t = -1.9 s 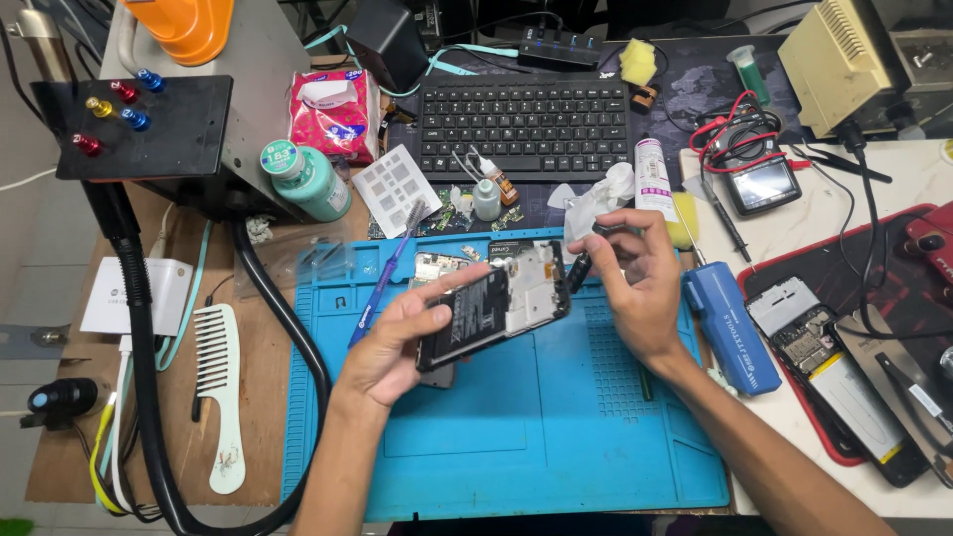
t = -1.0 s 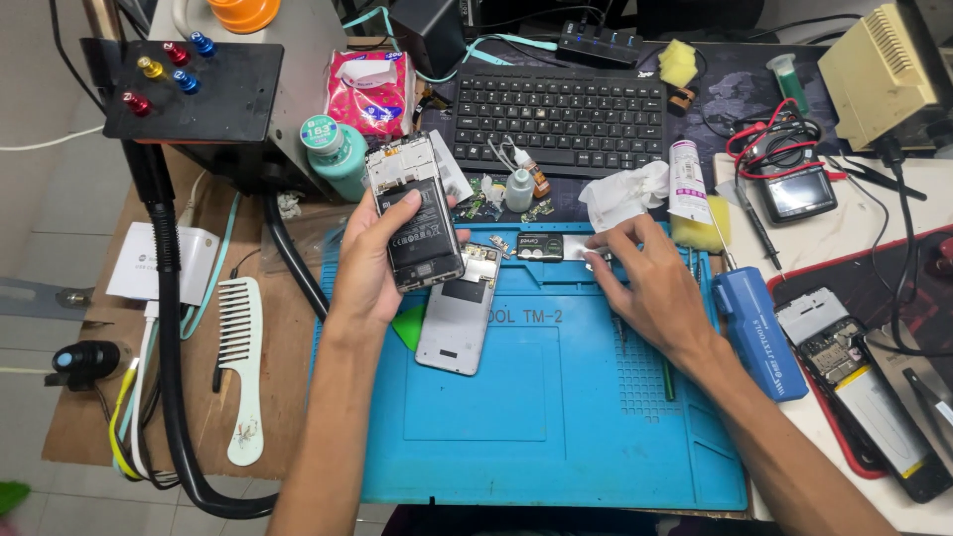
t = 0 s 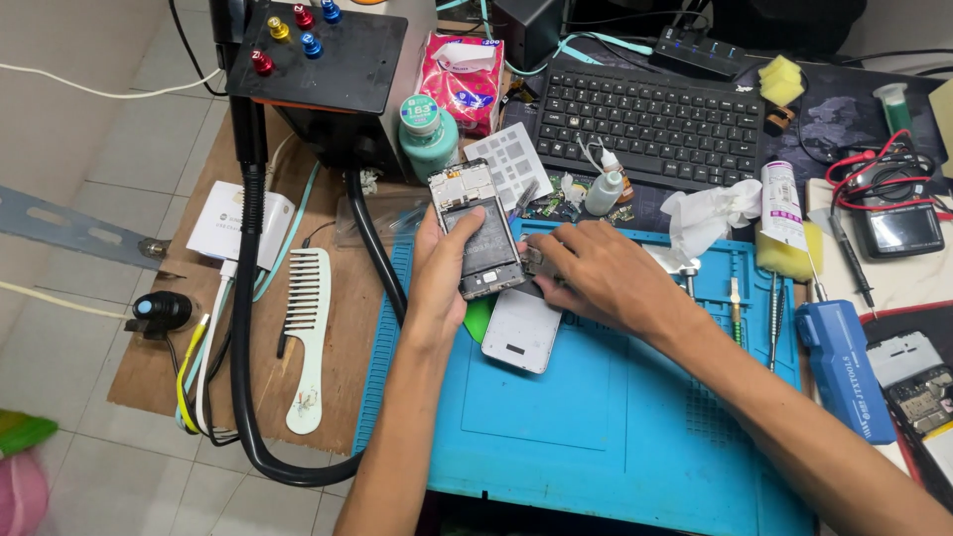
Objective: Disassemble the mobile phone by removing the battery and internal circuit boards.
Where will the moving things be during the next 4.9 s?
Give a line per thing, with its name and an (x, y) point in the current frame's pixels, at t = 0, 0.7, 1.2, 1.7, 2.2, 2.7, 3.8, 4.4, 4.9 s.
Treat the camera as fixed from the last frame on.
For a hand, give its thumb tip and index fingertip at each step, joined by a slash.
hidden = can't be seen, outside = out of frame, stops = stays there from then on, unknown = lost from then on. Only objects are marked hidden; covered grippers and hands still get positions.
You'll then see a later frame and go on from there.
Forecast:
opened phone body with black battery: (476, 229) (466, 224) (550, 266) (619, 329) (634, 331) (626, 329) stops
green phone circuit board: (539, 261) (591, 234) (665, 244) (678, 259) (678, 261) (672, 265) (658, 271) (684, 257) (675, 258)
left hand: (485, 208)/(473, 188) (472, 199)/(463, 185) (574, 251)/(565, 207) (653, 322)/(608, 277) (646, 320)/(608, 268) (583, 273)/(579, 257) (558, 269)/(575, 265) (649, 231)/(660, 222) (654, 248)/(657, 229)
right hand: (541, 279)/(538, 250) (606, 231)/(597, 190) (683, 261)/(661, 229) (695, 278)/(673, 246) (686, 283)/(684, 240) (680, 286)/(677, 241) (668, 284)/(661, 244) (692, 264)/(689, 232) (682, 265)/(684, 232)

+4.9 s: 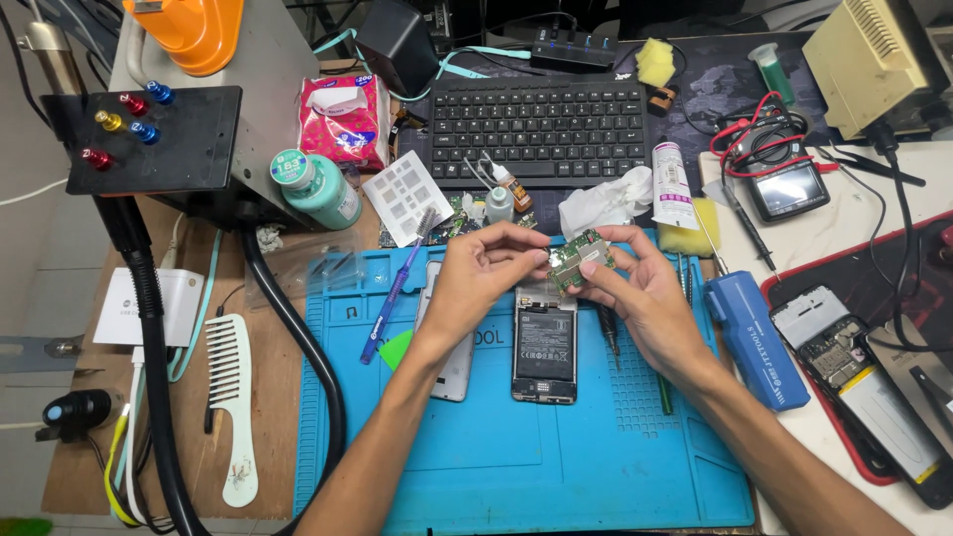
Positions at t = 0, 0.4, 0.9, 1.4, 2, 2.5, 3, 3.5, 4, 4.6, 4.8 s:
left hand: (548, 259)/(549, 239) (554, 268)/(551, 234) (553, 272)/(551, 235) (552, 274)/(551, 235) (550, 276)/(554, 234) (551, 281)/(556, 235) (547, 283)/(554, 238) stops

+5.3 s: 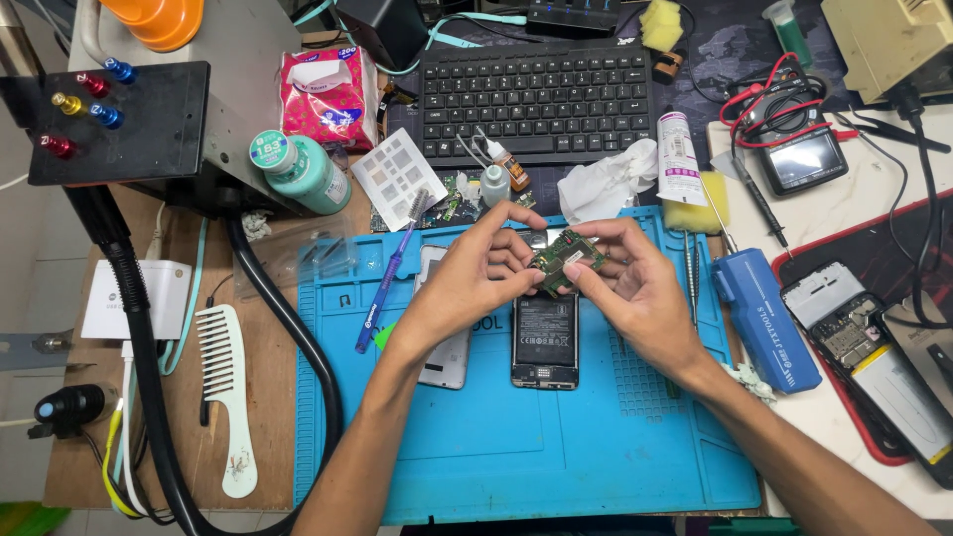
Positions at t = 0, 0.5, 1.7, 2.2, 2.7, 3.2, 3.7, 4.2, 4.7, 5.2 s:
opened phone body with black battery: (545, 325) (545, 325) (545, 325) (545, 325) (545, 325) (545, 325) (545, 325) (554, 330) (558, 317) (560, 298)
green phone circuit board: (566, 261) (564, 261) (591, 241) (587, 244) (582, 254) (567, 254) (565, 266) (577, 257) (598, 235) (582, 248)
left hand: (536, 278)/(544, 222) (540, 280)/(551, 229) (563, 253)/(564, 250) (567, 255)/(564, 252) (563, 265)/(560, 263) (516, 245)/(511, 239) (525, 277)/(522, 241) (565, 301)/(532, 229) (562, 308)/(546, 219) (566, 294)/(566, 253)
right hand: (571, 268)/(572, 225) (570, 269)/(570, 225) (602, 250)/(615, 208) (595, 254)/(611, 213) (586, 259)/(594, 216) (579, 258)/(577, 232) (575, 267)/(574, 241) (592, 259)/(589, 234) (621, 241)/(618, 216) (604, 247)/(608, 219)

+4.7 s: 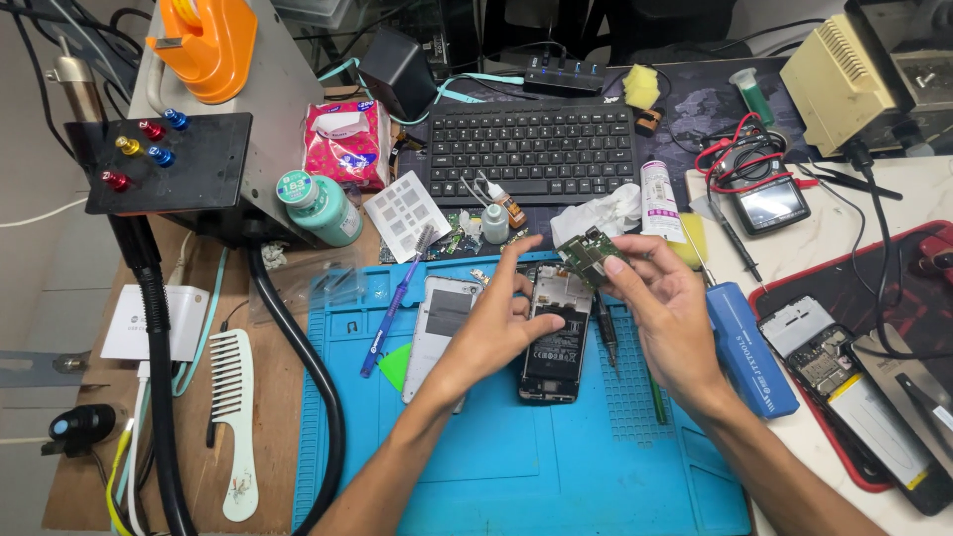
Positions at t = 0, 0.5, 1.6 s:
opened phone body with black battery: (555, 335) (557, 317) (551, 314)
green phone circuit board: (590, 258) (576, 268) (568, 270)
left hand: (559, 323)/(544, 245) (562, 311)/(562, 275) (556, 303)/(556, 268)
right hand: (610, 263)/(607, 241) (594, 266)/(597, 243) (595, 269)/(591, 254)

